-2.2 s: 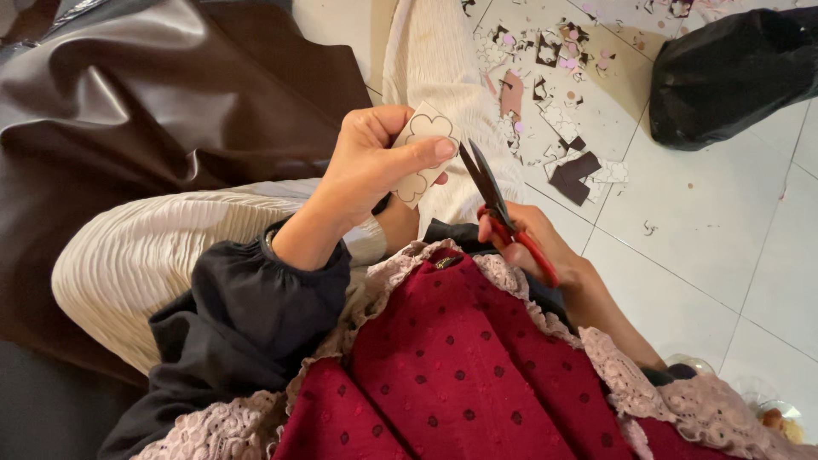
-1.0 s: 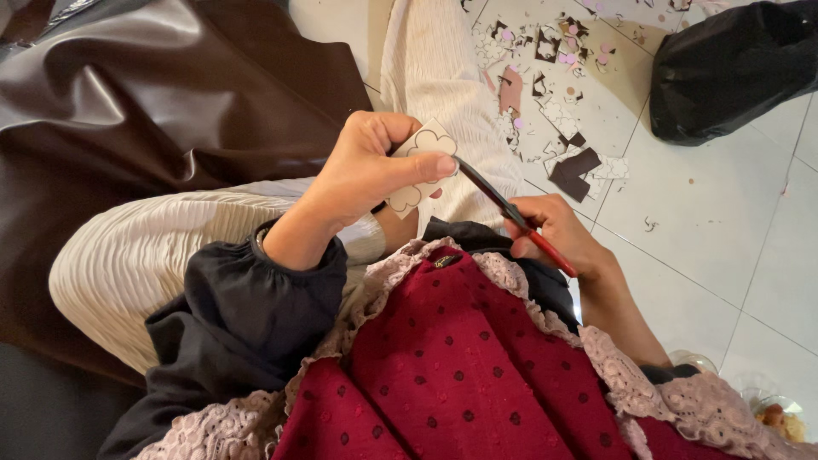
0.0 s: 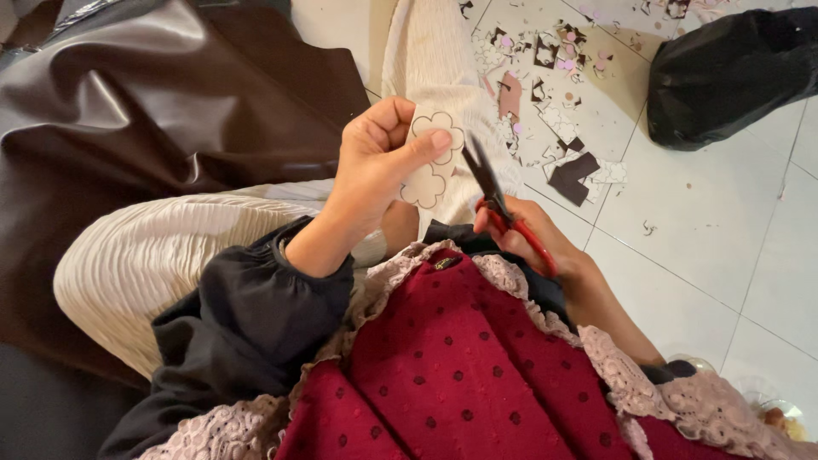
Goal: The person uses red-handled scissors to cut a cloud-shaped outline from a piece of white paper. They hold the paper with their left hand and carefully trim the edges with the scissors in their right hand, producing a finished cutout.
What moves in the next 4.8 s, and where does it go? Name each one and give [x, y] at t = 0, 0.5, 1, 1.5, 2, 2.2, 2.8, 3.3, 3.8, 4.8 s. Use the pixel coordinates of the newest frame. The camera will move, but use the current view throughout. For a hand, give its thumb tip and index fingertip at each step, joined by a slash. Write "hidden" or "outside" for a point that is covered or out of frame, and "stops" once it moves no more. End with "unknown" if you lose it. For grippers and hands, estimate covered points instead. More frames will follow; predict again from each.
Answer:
red-handled scissors: [500, 208] [429, 164] [415, 135] [424, 89] [424, 59] [419, 31] outside hidden hidden outside
white paper with cloud-shaped outlines: [431, 156] [372, 141] [364, 105] [356, 31] outside outside outside hidden hidden hidden
left hand: [440, 137]/[437, 121] [383, 122]/[362, 91] [363, 68]/[353, 76] outside outside outside outside unknown
right hand: [495, 242]/[480, 230] [434, 205]/[412, 199] [426, 164]/[399, 181] [436, 119]/[393, 163] [451, 93]/[417, 143] [451, 61]/[430, 127] outside outside unknown

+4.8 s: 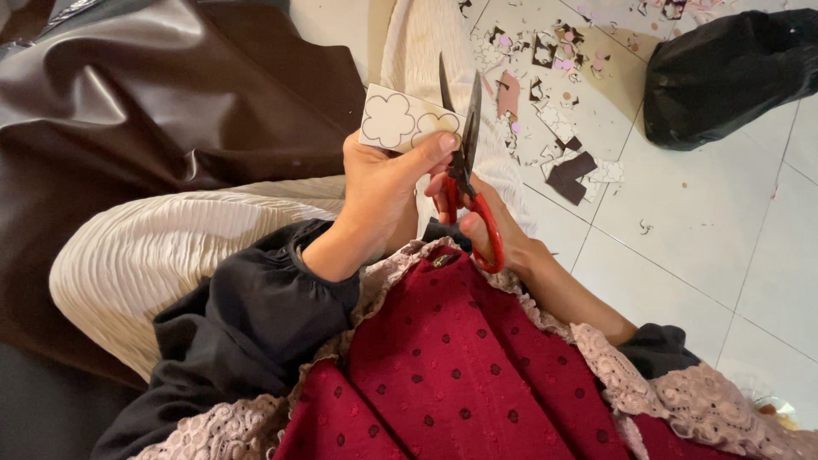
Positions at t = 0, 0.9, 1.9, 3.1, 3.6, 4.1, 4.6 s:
red-handled scissors: [461, 172] [469, 169] [471, 183] [492, 182] [508, 187] [489, 196] [485, 196]
white paper with cloud-shaped outlines: [410, 123] [413, 119] [419, 140] [424, 131] [430, 134] [424, 138] [422, 135]
left hand: [448, 139]/[441, 140] [452, 140]/[447, 131] [454, 152]/[447, 141] [458, 153]/[455, 138] [466, 164]/[460, 148] [464, 161]/[460, 159] [462, 167]/[458, 165]
right hand: [471, 222]/[429, 190] [499, 226]/[454, 201] [502, 234]/[455, 215] [541, 235]/[493, 220] [564, 232]/[529, 225] [524, 249]/[483, 224] [522, 250]/[492, 227]

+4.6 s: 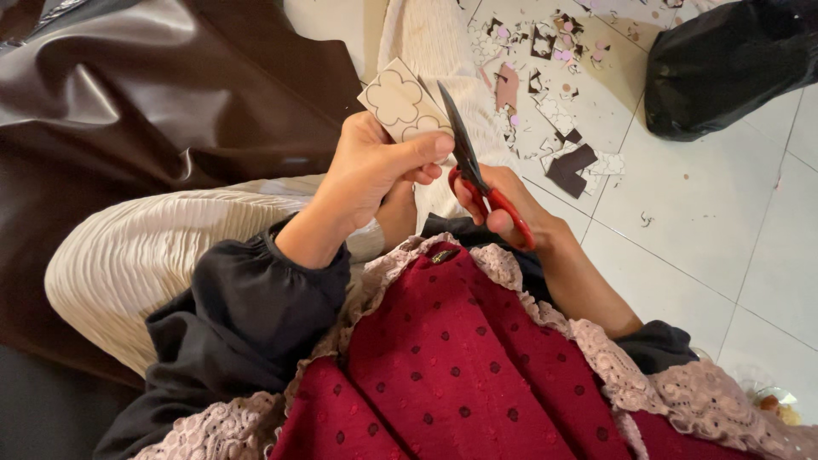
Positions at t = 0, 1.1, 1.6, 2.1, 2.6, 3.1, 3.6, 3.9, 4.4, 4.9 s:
red-handled scissors: [469, 171] [471, 168] [468, 176] [474, 179] [476, 182] [489, 184] [496, 185] [503, 186] [501, 196] [487, 192]
white paper with cloud-shaped outlines: [404, 107] [417, 72] [390, 52] [391, 49] [392, 53] [398, 59] [409, 72] [410, 77] [406, 85] [414, 105]
left hand: [444, 140]/[441, 139] [425, 111]/[419, 114] [399, 92]/[399, 97] [402, 93]/[403, 97] [403, 95]/[405, 99] [405, 98]/[407, 105] [411, 112]/[405, 121] [412, 116]/[406, 128] [421, 123]/[418, 109] [432, 129]/[432, 113]
right hand: [503, 222]/[478, 205] [506, 216]/[462, 198] [493, 228]/[464, 210] [485, 222]/[467, 210] [499, 226]/[475, 213] [509, 227]/[505, 213] [516, 234]/[514, 215] [520, 231]/[520, 214] [509, 243]/[494, 220] [485, 224]/[471, 216]

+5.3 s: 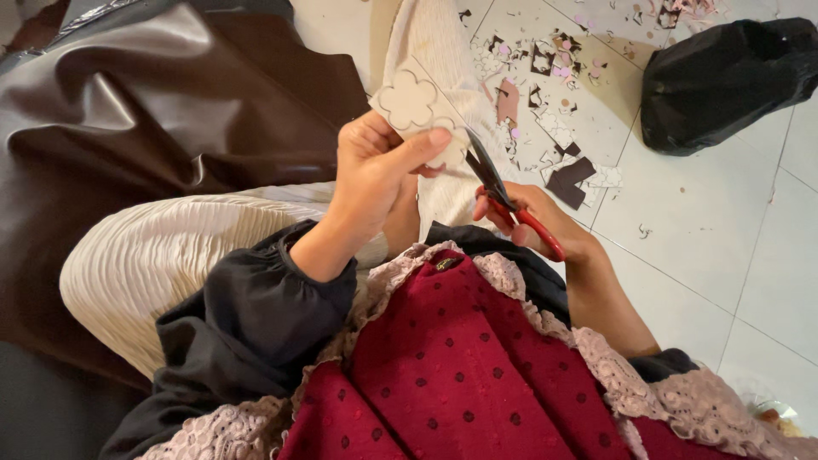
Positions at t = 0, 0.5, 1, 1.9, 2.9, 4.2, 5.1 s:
white paper with cloud-shaped outlines: [419, 112] [451, 141] [454, 157] [462, 156] [466, 163] [473, 159] [462, 139]
left hand: [438, 135]/[440, 124] [465, 162]/[465, 155] [474, 172]/[472, 157] [476, 168]/[477, 161] [487, 177]/[486, 166] [487, 182]/[483, 154] [465, 157]/[456, 165]
right hand: [524, 235]/[481, 215] [541, 235]/[472, 219] [530, 239]/[466, 229] [534, 251]/[459, 210] [548, 254]/[488, 227] [541, 251]/[494, 225] [507, 237]/[474, 219]

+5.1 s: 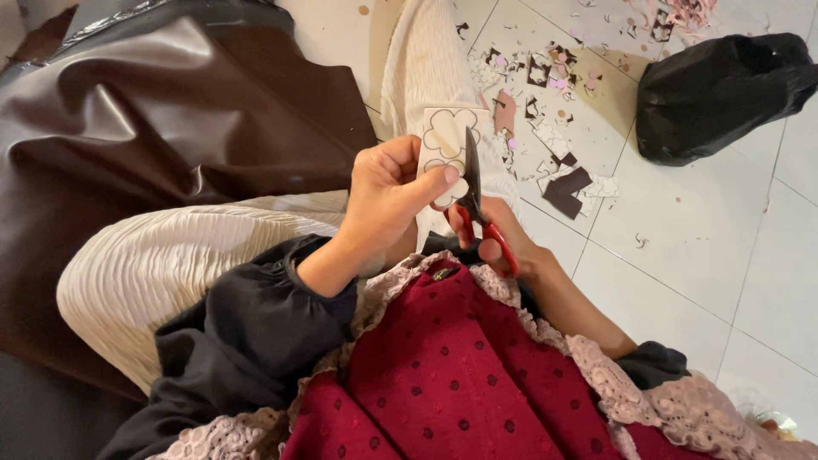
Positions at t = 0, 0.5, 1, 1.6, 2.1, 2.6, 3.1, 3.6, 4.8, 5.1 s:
red-handled scissors: [472, 207] [475, 207] [477, 206] [480, 205] [482, 200] [481, 201] [480, 198] [479, 188] [466, 193] [465, 196]
white paper with cloud-shaped outlines: [447, 155] [450, 160] [452, 163] [457, 166] [459, 162] [457, 164] [456, 160] [456, 137] [443, 148] [448, 152]
left hand: [450, 171]/[443, 179] [450, 175]/[443, 181] [453, 177]/[443, 185] [456, 183]/[444, 191] [457, 178]/[448, 185] [452, 180]/[447, 185] [449, 177]/[441, 181] [448, 160]/[446, 163] [431, 160]/[424, 169] [436, 167]/[425, 177]
right hand: [491, 246]/[462, 229] [500, 244]/[473, 233] [494, 240]/[471, 231] [515, 244]/[470, 230] [519, 241]/[480, 231] [523, 253]/[468, 231] [524, 247]/[478, 224] [513, 231]/[480, 218] [502, 232]/[470, 223] [497, 232]/[460, 225]

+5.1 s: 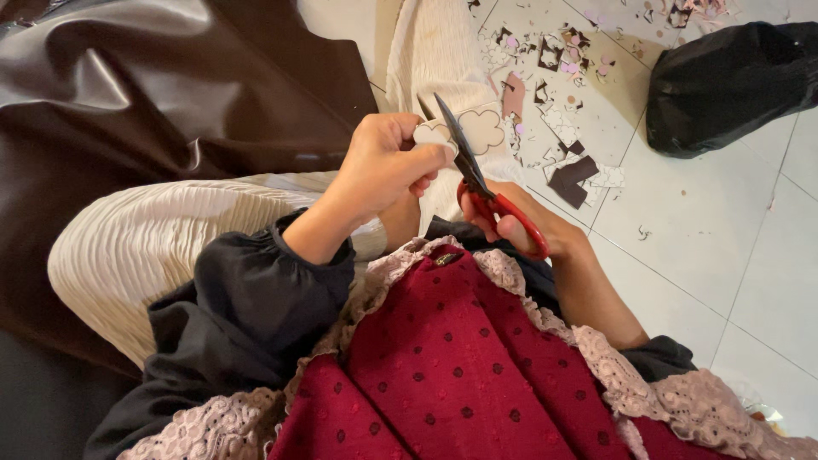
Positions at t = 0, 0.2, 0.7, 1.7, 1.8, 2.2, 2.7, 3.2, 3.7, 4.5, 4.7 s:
red-handled scissors: [476, 183] [474, 180] [480, 171] [473, 173] [473, 171] [481, 170] [490, 164] [498, 171] [489, 164] [493, 165] [494, 169]
white paper with cloud-shaped outlines: [459, 134] [458, 130] [465, 120] [467, 115] [468, 114] [473, 117] [474, 119] [468, 141] [467, 132] stops
left hand: [445, 151]/[432, 162] [446, 150]/[429, 163] [450, 131]/[434, 151] [452, 136]/[447, 146] [454, 134]/[449, 145] [459, 139]/[453, 152] [455, 120]/[451, 137] [457, 138]/[442, 154] [460, 133]/[453, 142] [461, 126]/[458, 137] [464, 136]/[454, 147]
right hand: [512, 224]/[469, 214] [521, 222]/[480, 221] [536, 212]/[485, 219] [511, 212]/[478, 219] [513, 210]/[476, 218] [520, 214]/[484, 215] [528, 211]/[496, 206] [551, 214]/[513, 210] [526, 212]/[485, 203] [535, 217]/[501, 210] [542, 218]/[496, 209]

